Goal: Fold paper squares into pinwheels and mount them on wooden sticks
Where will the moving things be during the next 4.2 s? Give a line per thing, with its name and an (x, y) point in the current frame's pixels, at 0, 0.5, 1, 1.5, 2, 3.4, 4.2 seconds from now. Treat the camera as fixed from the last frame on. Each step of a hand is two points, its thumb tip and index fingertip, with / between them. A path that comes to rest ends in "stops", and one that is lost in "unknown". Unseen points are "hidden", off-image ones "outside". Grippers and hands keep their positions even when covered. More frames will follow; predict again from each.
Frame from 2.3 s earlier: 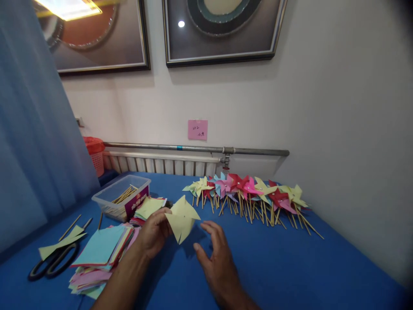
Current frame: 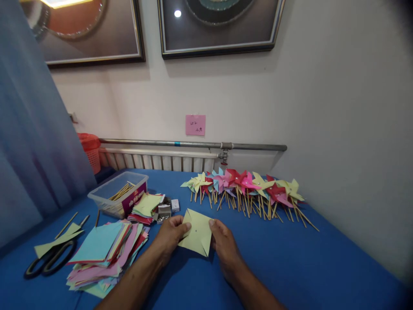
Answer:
pale yellow slit paper square: (197, 232) (190, 227) (198, 226) (198, 229) (197, 231) (197, 224) (206, 226)
left hand: (196, 223)/(190, 228) (190, 218)/(189, 220) (184, 208)/(185, 215) (198, 225)/(199, 222) (199, 224)/(199, 221) (199, 216)/(198, 213) (195, 213)/(195, 221)
right hand: (208, 218)/(202, 223) (206, 234)/(198, 214) (204, 225)/(200, 224) (202, 225)/(198, 221) (202, 226)/(198, 227) (207, 223)/(201, 221) (207, 221)/(202, 218)

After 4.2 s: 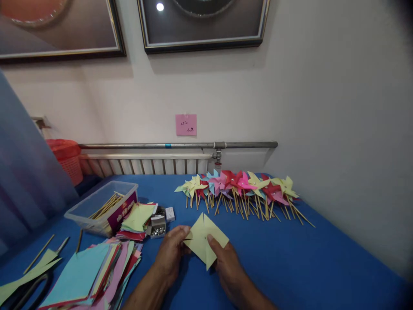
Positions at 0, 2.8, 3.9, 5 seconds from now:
pale yellow slit paper square: (205, 239) (204, 241) (202, 242) (200, 254)
left hand: (192, 225)/(193, 233) (197, 234)/(195, 241) (198, 235)/(194, 241) (200, 252)/(196, 237)

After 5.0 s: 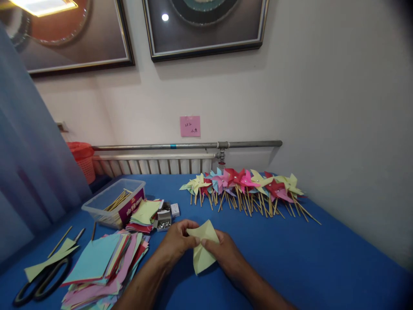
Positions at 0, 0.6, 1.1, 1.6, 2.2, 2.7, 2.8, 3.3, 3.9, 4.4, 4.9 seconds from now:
pale yellow slit paper square: (203, 245) (200, 233) (206, 233) (208, 235) (207, 238) (208, 240) (209, 241) (210, 241) (209, 240) (209, 240) (207, 235)
left hand: (203, 241)/(199, 229) (197, 231)/(195, 225) (204, 232)/(199, 226) (197, 225)/(195, 226) (197, 225)/(193, 228) (194, 229)/(198, 234) (195, 230)/(200, 236) (197, 233)/(206, 239) (197, 233)/(207, 237) (196, 233)/(204, 237) (190, 223)/(196, 225)
right hand: (199, 239)/(196, 238) (205, 229)/(199, 226) unknown

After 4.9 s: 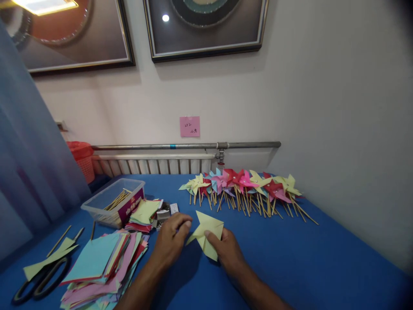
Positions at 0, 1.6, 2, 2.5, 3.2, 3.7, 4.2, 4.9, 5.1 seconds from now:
pale yellow slit paper square: (206, 234) (200, 242) (199, 241) (198, 237) (202, 228) stops
left hand: (189, 223)/(196, 224) (200, 239)/(196, 233) (200, 240)/(196, 232) (198, 238)/(196, 230) (205, 231)/(200, 218) (201, 230)/(196, 224) (202, 235)/(199, 224) stops
right hand: (202, 229)/(201, 231) (195, 238)/(192, 237) (196, 239)/(192, 235) (202, 228)/(196, 234) (198, 228)/(197, 219) (203, 227)/(200, 220) unknown

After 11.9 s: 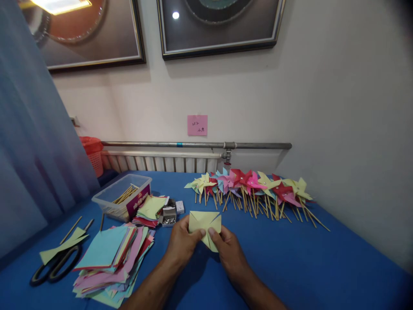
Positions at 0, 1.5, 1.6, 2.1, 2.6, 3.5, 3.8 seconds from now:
right hand: (208, 226)/(200, 224) (214, 222)/(205, 228) (213, 223)/(208, 234) (213, 223)/(210, 235) (210, 224)/(204, 224) stops

